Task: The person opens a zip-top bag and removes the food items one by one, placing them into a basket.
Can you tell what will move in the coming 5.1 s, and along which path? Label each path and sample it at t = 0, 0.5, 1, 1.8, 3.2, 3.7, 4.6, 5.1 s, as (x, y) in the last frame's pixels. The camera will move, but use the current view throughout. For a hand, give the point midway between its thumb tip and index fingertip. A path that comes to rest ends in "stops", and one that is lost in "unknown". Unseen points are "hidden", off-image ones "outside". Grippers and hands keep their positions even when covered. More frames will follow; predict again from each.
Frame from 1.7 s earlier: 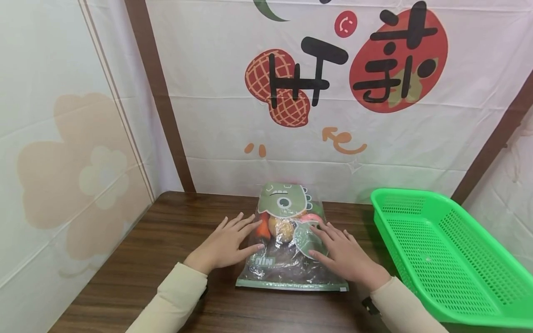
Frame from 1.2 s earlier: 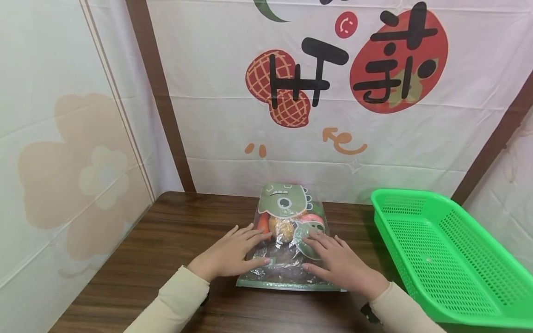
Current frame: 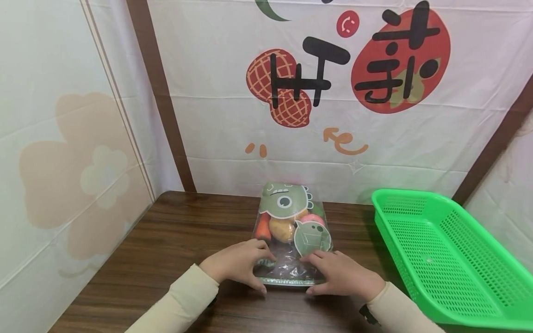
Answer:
clear zip-top bag with green dinosaur print: (291, 237) (291, 232) (291, 230) (291, 224) (294, 205) (294, 194) (292, 182) (293, 185)
pinkish-red apple: (311, 223) (311, 223) (311, 223) hidden (307, 218) (308, 209) (307, 194) (302, 198)
left hand: (259, 276) (259, 266) (263, 261) (259, 253) (264, 188) (258, 173) (255, 140) (256, 145)
right hand: (292, 275) (296, 269) (300, 265) (310, 259) (318, 203) (323, 183) (327, 144) (331, 153)

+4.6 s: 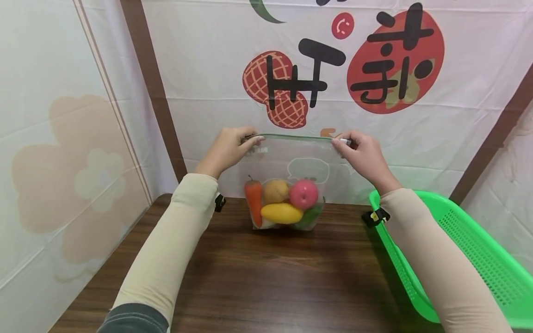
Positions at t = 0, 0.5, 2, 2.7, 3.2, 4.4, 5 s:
clear zip-top bag with green dinosaur print: (289, 182) (290, 185) (289, 189) (293, 189) (294, 192) (292, 194) (290, 193)
pinkish-red apple: (304, 194) (299, 198) (301, 205) stops
left hand: (251, 141) (253, 146) (316, 146) (334, 154) (336, 158) (323, 157) (311, 156)
right hand: (323, 144) (327, 154) (329, 159) (329, 160) (330, 163) stops

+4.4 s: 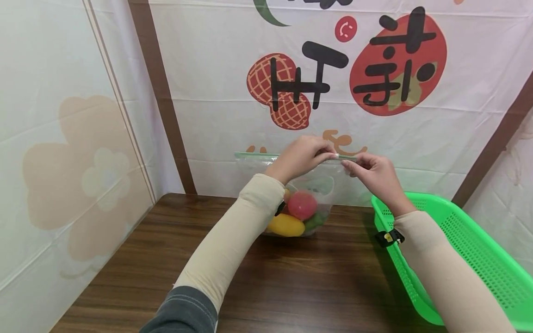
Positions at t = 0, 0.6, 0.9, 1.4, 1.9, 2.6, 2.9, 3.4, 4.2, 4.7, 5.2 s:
left hand: (325, 158) (313, 156) (304, 156) (291, 154) (283, 153) (279, 153) (280, 154) (279, 154) (279, 154) (268, 154) (257, 154)
right hand: (333, 166) (334, 166) (332, 166) (333, 166) (333, 167) (332, 162) (320, 158) (298, 158) stops

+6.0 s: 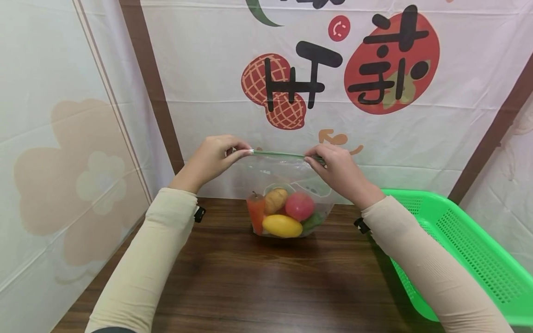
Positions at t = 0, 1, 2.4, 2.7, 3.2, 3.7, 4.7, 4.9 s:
left hand: (240, 153) (231, 153) (273, 166) (276, 166) (278, 163) (278, 167) (270, 164) (269, 163)
right hand: (294, 161) (295, 161) (295, 165) (295, 165) (293, 170) (289, 177) (286, 204) (289, 212)

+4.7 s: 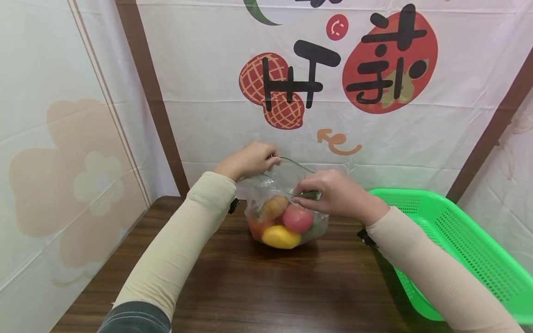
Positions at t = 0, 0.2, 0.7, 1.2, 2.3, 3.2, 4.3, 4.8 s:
left hand: (268, 163) (267, 163) (275, 175) (269, 178) (277, 176) (282, 174) (279, 177) (277, 178)
right hand: (284, 204) (287, 212) (287, 217) (289, 219) (282, 214) (274, 206) (280, 209) (281, 207)

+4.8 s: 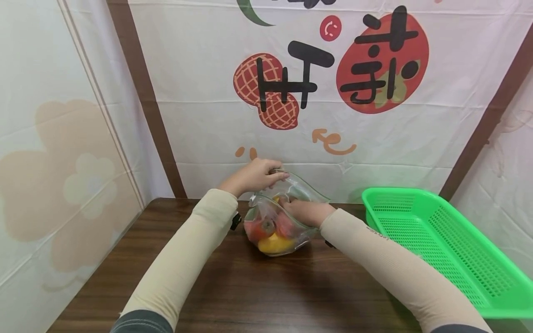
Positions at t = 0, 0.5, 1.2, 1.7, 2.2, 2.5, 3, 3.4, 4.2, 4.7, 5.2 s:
pinkish-red apple: (289, 224) (290, 224) (283, 214) (290, 202) (305, 194) (336, 193) (385, 220) (415, 244) (430, 278) (427, 280) hidden
right hand: (276, 207) (281, 205) (272, 207) (274, 203) (289, 198) (321, 197) (367, 226) (396, 249) (406, 276) (407, 277) unknown

